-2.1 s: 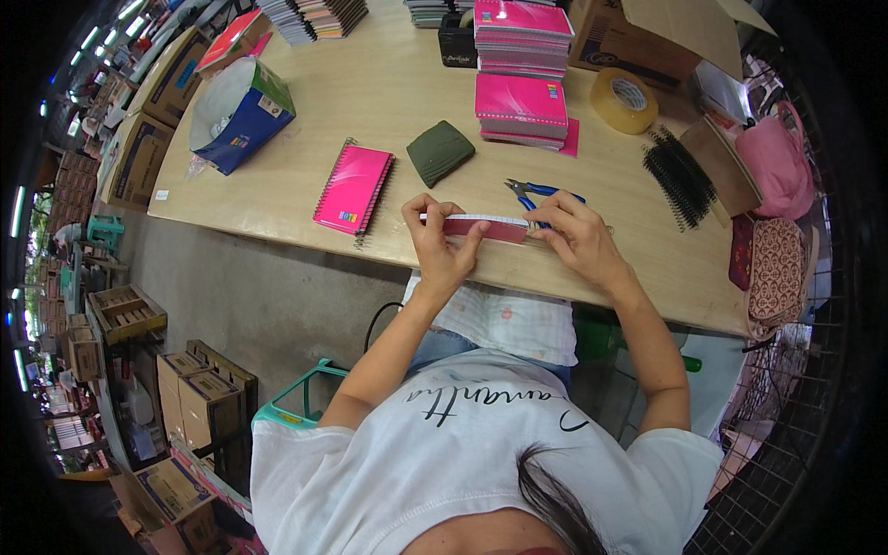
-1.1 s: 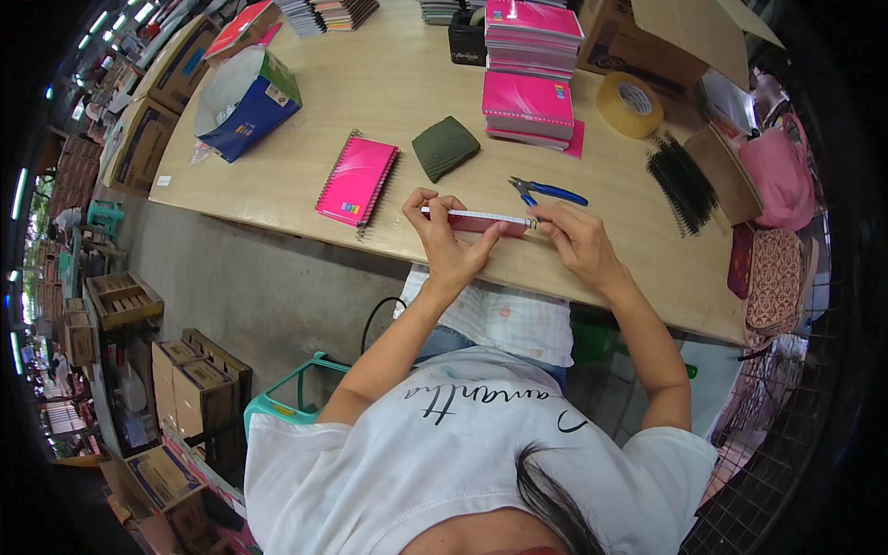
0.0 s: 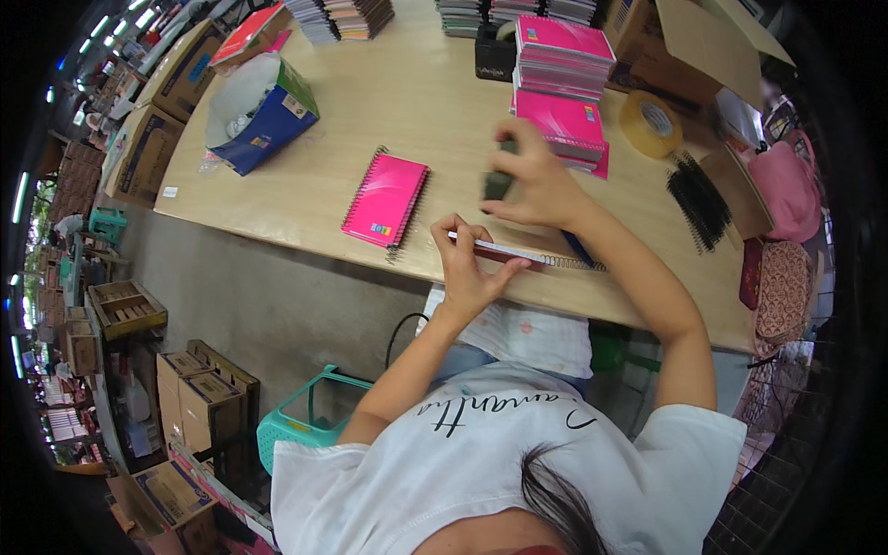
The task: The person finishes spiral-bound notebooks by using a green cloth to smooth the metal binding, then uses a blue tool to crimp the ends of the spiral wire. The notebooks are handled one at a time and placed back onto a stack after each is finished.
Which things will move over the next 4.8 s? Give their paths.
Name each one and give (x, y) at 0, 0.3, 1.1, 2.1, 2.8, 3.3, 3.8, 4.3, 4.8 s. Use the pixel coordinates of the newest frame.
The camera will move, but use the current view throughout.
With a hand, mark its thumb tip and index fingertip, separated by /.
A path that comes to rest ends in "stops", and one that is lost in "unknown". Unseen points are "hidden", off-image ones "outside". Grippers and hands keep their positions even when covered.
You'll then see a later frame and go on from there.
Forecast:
dark green cloth pad: (499, 173) (586, 214) (589, 235) (565, 231) (555, 232) stops
blue-handled pliers: (572, 241) (572, 241) (572, 241) (572, 241) (647, 209) (639, 203) (566, 227) (585, 216) (627, 227)
pink notebook: (497, 254) (508, 257) (543, 251) (552, 257) (538, 252) (542, 259) (549, 273) (546, 281) (388, 214)
black spiral wire coil: (572, 262) (572, 262) (614, 291) (582, 265) (547, 238) (556, 239) (562, 248) (573, 271) hidden
left hand: (528, 262)/(483, 239) (532, 266)/(486, 239) (554, 266)/(522, 226) (514, 235)/(510, 221) (504, 232)/(488, 189) (512, 230)/(470, 166) (525, 239)/(480, 164) (521, 241)/(476, 166) (390, 154)/(398, 155)
right hand: (492, 207)/(496, 170) (582, 235)/(587, 200) (590, 230)/(573, 223) (551, 230)/(550, 230) (633, 211)/(639, 180) (630, 212)/(634, 181) (549, 249)/(559, 208) (578, 231)/(563, 207) (616, 246)/(625, 209)

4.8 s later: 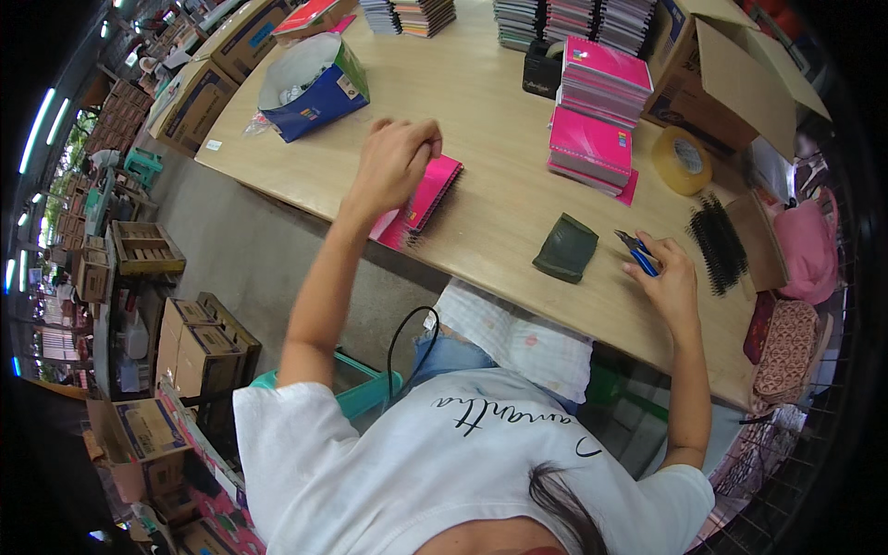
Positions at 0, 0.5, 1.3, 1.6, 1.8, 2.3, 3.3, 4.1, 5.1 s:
dark green cloth pad: (566, 248) (566, 248) (566, 248) (567, 244) (556, 226) (563, 228) (563, 228) (563, 228) (594, 264)
pink notebook: (591, 140) (591, 140) (591, 140) (591, 140) (591, 140) (592, 149) (532, 260) stops
black spiral wire coil: hidden hidden hidden hidden hidden hidden (619, 279) (603, 279) (600, 306)
left hand: (426, 146)/(433, 148) (455, 166)/(464, 163) (373, 158)/(393, 161) (455, 137)/(467, 101) (605, 148)/(630, 147) (614, 163)/(631, 171) (500, 247)/(506, 232) (522, 255)/(508, 243) (541, 265)/(510, 230)
right hand: (626, 270)/(641, 236) (627, 262)/(646, 232) (416, 180)/(455, 175) (541, 280)/(556, 226) (572, 247)/(581, 204) (693, 234)/(695, 227) (609, 274)/(605, 261) (578, 283)/(581, 265) (593, 276)/(584, 260)

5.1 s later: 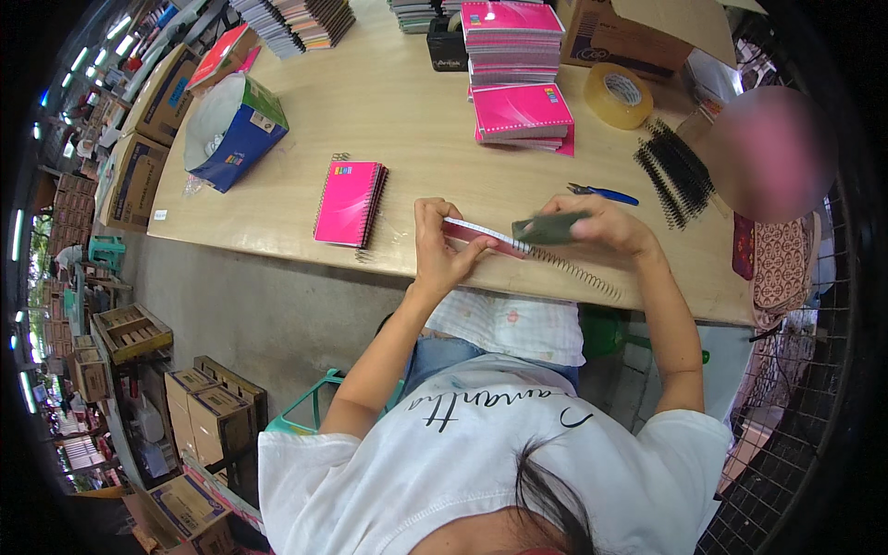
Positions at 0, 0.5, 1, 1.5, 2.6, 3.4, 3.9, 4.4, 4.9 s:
dark green cloth pad: (549, 228) (554, 217) (531, 208) (548, 215) (512, 210) (524, 192) stops
blue-handled pliers: (594, 196) (594, 196) (594, 196) (594, 196) (594, 196) (595, 204) (534, 208) (582, 189) (595, 215)
pink notebook: (486, 239) (508, 243) (514, 242) (512, 246) (517, 252) (517, 242) (513, 256) (454, 205) (348, 203)
black spiral wire coil: (569, 268) (563, 262) (555, 252) (540, 253) (524, 256) (536, 226) (536, 240) (450, 169) (323, 199)
left hand: (497, 241)/(455, 215) (516, 245)/(477, 213) (514, 243)/(482, 206) (476, 224)/(467, 200) (475, 225)/(465, 197) (484, 206)/(459, 157) (490, 214)/(462, 158) (390, 195)/(386, 160) (318, 239)/(304, 217)
right hand: (552, 239)/(541, 225) (563, 234)/(546, 226) (540, 225)/(531, 220) (578, 207)/(536, 198) (520, 220)/(521, 213) (597, 222)/(609, 191) (550, 217)/(541, 180) (593, 191)/(599, 168) (604, 224)/(614, 203)

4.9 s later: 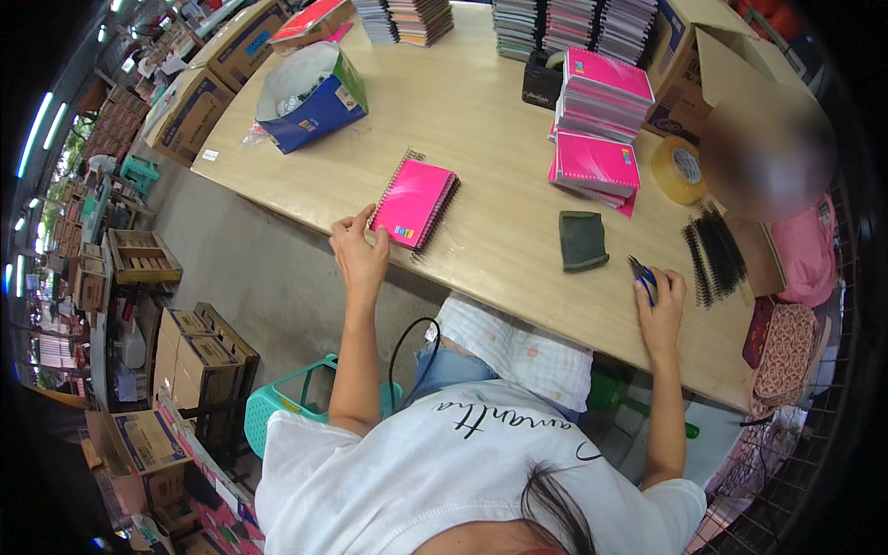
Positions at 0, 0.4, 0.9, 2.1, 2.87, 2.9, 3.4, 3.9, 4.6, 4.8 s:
dark green cloth pad: (583, 240) (583, 240) (583, 240) (583, 240) (583, 240) (583, 240) (583, 240) (583, 240) (598, 268) (595, 264)
pink notebook: (597, 160) (597, 171) (620, 161) (534, 275) (529, 273) (530, 273) (530, 274) (530, 276) (536, 275) (544, 277)
black spiral wire coil: hidden hidden (702, 256) (608, 286) (610, 288) (610, 288) (604, 296) (592, 293) (604, 315) (601, 307)
left hand: (373, 228)/(366, 203) (622, 174)/(644, 171) (644, 144)/(660, 139) (532, 273)/(522, 259) (543, 275)/(515, 254) (543, 275)/(515, 254) (542, 277)/(514, 259) (543, 282)/(515, 259) (551, 284)/(518, 254) (554, 287)/(526, 252)
right hand: (641, 286)/(654, 269) (691, 257)/(702, 252) (709, 257)/(716, 248) (590, 291)/(587, 278) (590, 295)/(585, 284) (591, 294)/(585, 284) (578, 299)/(584, 282) (574, 274)/(576, 252) (592, 266)/(581, 268) (606, 250)/(583, 263)

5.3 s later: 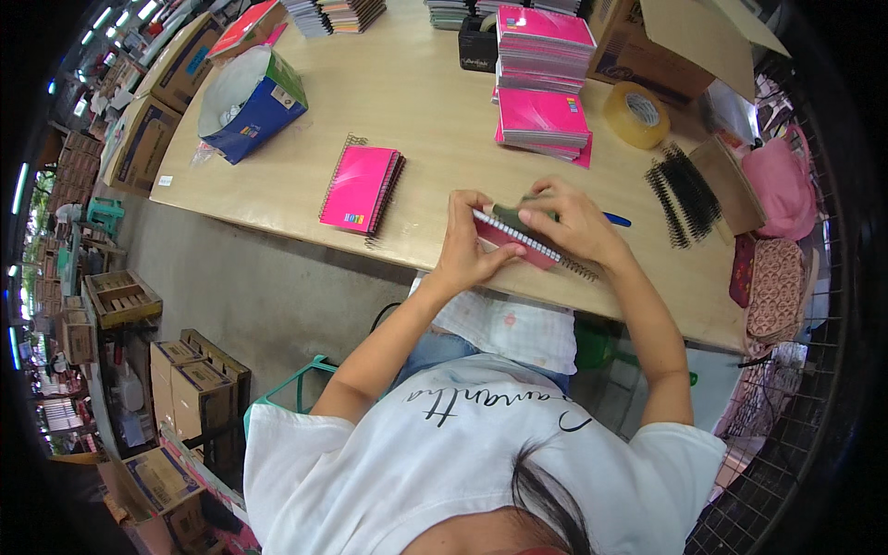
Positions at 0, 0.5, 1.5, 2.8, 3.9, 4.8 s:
dark green cloth pad: (519, 219) (517, 212) (504, 198) stops
blue-handled pliers: (615, 219) (615, 219) (583, 208) (580, 212) (599, 205) (599, 205)
pink notebook: (516, 241) (511, 251) (511, 249) (360, 190) (356, 183) (356, 183)
pink notebook: (542, 112) (542, 112) (542, 112) (542, 112) (573, 116) (506, 248)
black spiral wire coil: (548, 253) (536, 259) (530, 228) (384, 197) hidden (380, 193)
black spiral wire coil: hidden hidden hidden hidden (667, 191) (580, 242)
left hand: (520, 243)/(488, 204) (479, 226)/(464, 191) (487, 220)/(456, 162) (395, 157)/(403, 156) (564, 97)/(580, 83) (493, 243)/(478, 229)
right hand: (528, 216)/(530, 210) (523, 200)/(517, 214) (580, 222)/(589, 187) (581, 225)/(589, 200) (675, 194)/(681, 185) (565, 240)/(559, 230)

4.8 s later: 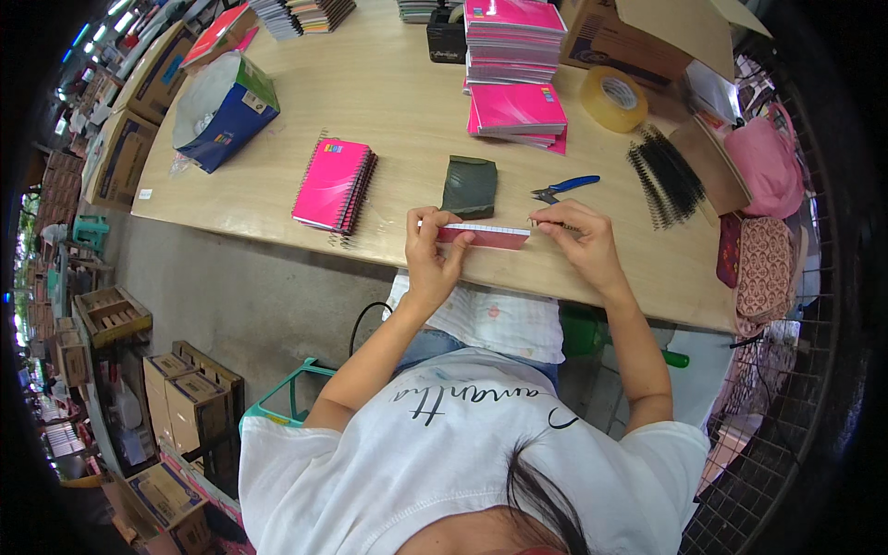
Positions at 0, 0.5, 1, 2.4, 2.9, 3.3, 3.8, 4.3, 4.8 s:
dark green cloth pad: (470, 186) (470, 186) (470, 186) (517, 221) (514, 199) (495, 202) (494, 188) stops
blue-handled pliers: (559, 191) (559, 191) (559, 191) (559, 191) (559, 191) (559, 191) (566, 198) (533, 203) (519, 224)
pink notebook: (484, 237) (482, 235) (482, 235) (488, 234) (491, 240) (501, 239) (486, 235) (502, 253) (500, 255)
black spiral wire coil: (559, 228) (557, 239) (555, 237) (540, 257) (523, 249) (509, 235) (495, 212) (522, 236) (523, 245)
left hand: (470, 233)/(455, 220) (469, 231)/(453, 222) (468, 231)/(452, 222) (498, 242)/(457, 206) (465, 226)/(444, 191) (462, 217)/(444, 181) (450, 212)/(410, 154) (473, 223)/(430, 149) (475, 224)/(429, 150)
right hand: (544, 227)/(537, 216) (539, 245)/(531, 230) (527, 243)/(527, 224) (537, 237)/(522, 223) (527, 212)/(511, 205) (505, 215)/(491, 201) (573, 209)/(581, 183) (549, 216)/(552, 175) (540, 217)/(528, 188)

